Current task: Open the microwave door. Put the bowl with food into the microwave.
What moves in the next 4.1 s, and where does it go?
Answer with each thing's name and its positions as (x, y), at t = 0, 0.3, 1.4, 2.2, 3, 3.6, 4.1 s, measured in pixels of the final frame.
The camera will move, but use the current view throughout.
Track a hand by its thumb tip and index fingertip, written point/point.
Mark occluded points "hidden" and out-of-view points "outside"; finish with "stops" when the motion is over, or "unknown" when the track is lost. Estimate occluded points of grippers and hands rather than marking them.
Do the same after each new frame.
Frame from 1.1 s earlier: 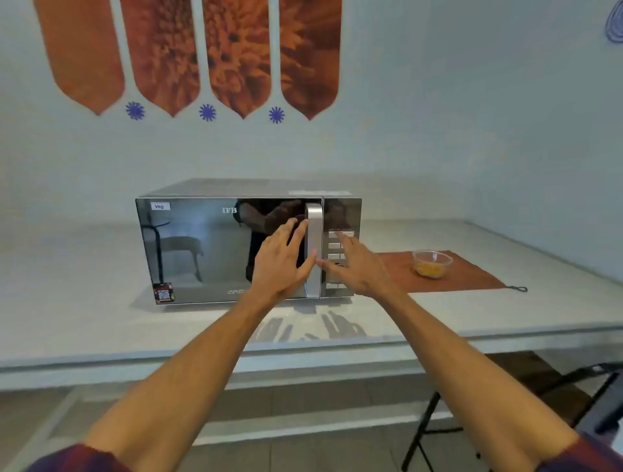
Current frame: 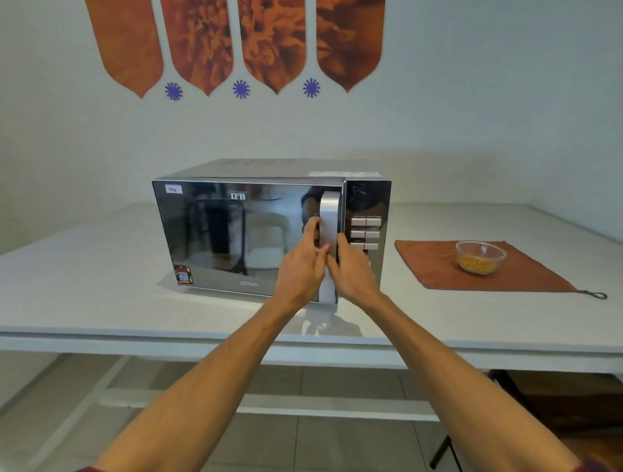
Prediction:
microwave door: (246, 238) (234, 255) (171, 278) hidden hidden hidden (154, 291)
clear glass bowl with yellow food: (480, 258) (480, 258) (480, 258) (480, 258) (483, 255) (480, 257) (435, 286)
left hand: (328, 245)/(319, 217) (318, 238)/(299, 213) (378, 242)/(368, 217) (454, 267)/(448, 261) (470, 241)/(467, 247) (459, 243)/(463, 248) (406, 277)/(411, 270)
right hand: (324, 248)/(329, 243) (298, 273)/(306, 269) (219, 333)/(189, 332) (482, 281)/(497, 266) (474, 263)/(493, 247) (469, 270)/(494, 244) (422, 309)/(452, 264)

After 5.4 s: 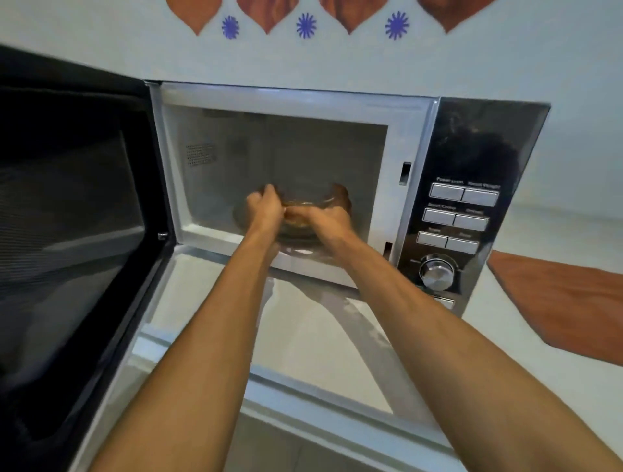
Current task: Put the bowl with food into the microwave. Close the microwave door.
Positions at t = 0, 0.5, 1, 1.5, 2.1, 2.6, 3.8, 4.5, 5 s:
microwave door: (73, 248) (73, 248) (73, 248) (73, 248) (73, 248) (73, 248) (103, 249) (222, 196) (241, 185)
clear glass bowl with yellow food: (304, 209) (295, 207) (294, 200) (293, 197) (271, 195) (271, 195) (271, 195) hidden hidden
left hand: (271, 188)/(285, 192) (266, 190)/(272, 192) (269, 186)/(278, 191) (273, 177)/(269, 185) (273, 207)/(267, 189) (136, 175)/(148, 96) unknown
right hand: (282, 210)/(301, 204) (285, 201)/(303, 200) (276, 201)/(314, 188) (271, 196)/(325, 171) (270, 219)/(310, 174) (174, 278)/(241, 155) unknown

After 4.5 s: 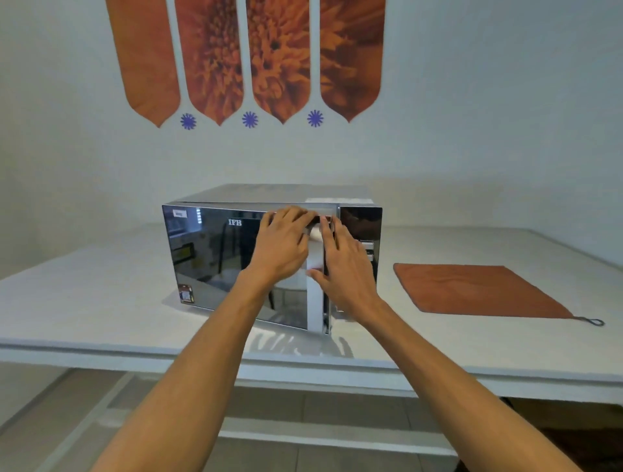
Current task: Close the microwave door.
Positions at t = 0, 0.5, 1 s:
left hand: (305, 231)/(313, 213) (315, 232)/(320, 206) (317, 233)/(320, 201)
right hand: (306, 267)/(326, 217) (319, 249)/(330, 208) (319, 249)/(333, 208)

